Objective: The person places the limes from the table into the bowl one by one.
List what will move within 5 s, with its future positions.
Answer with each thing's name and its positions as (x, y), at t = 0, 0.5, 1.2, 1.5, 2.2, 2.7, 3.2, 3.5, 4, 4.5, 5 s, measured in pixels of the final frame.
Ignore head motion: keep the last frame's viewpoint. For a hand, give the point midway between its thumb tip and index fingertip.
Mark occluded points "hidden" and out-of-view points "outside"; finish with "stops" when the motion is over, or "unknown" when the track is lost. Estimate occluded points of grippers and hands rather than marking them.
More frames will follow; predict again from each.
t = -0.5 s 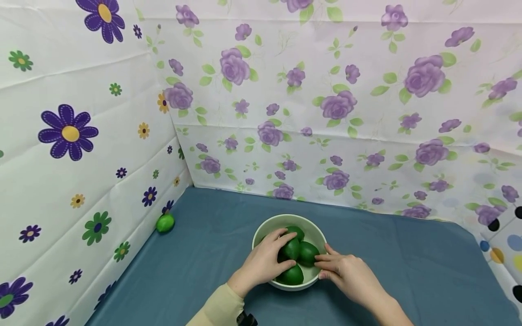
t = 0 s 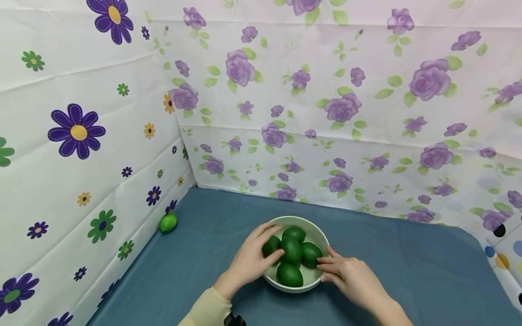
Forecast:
left hand: (280, 236) (241, 227) (217, 229) (202, 225) (185, 222) (180, 221) (178, 218) stops

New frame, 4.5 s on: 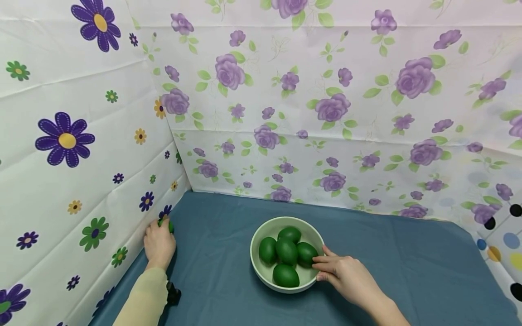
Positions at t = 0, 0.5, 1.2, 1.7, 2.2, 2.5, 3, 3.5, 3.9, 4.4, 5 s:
bright green lime: (166, 225) (166, 226) (166, 226) (166, 225) (167, 225) (172, 223) (184, 218) (195, 217) (202, 219) (209, 220) (221, 223)
left hand: (168, 224) (170, 225) (170, 225) (170, 224) (171, 223) (175, 220) (189, 215) (200, 214) (206, 217) (213, 219) (225, 223)

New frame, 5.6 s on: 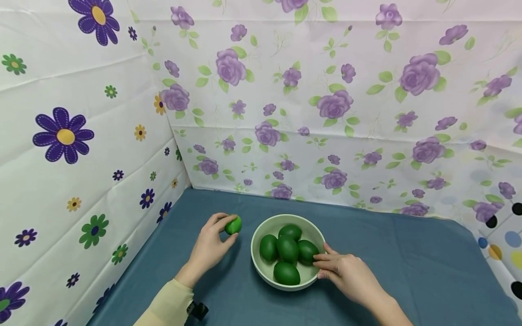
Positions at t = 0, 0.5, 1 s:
bright green lime: (232, 225) (247, 233) (258, 247)
left hand: (236, 224) (250, 234) (261, 248)

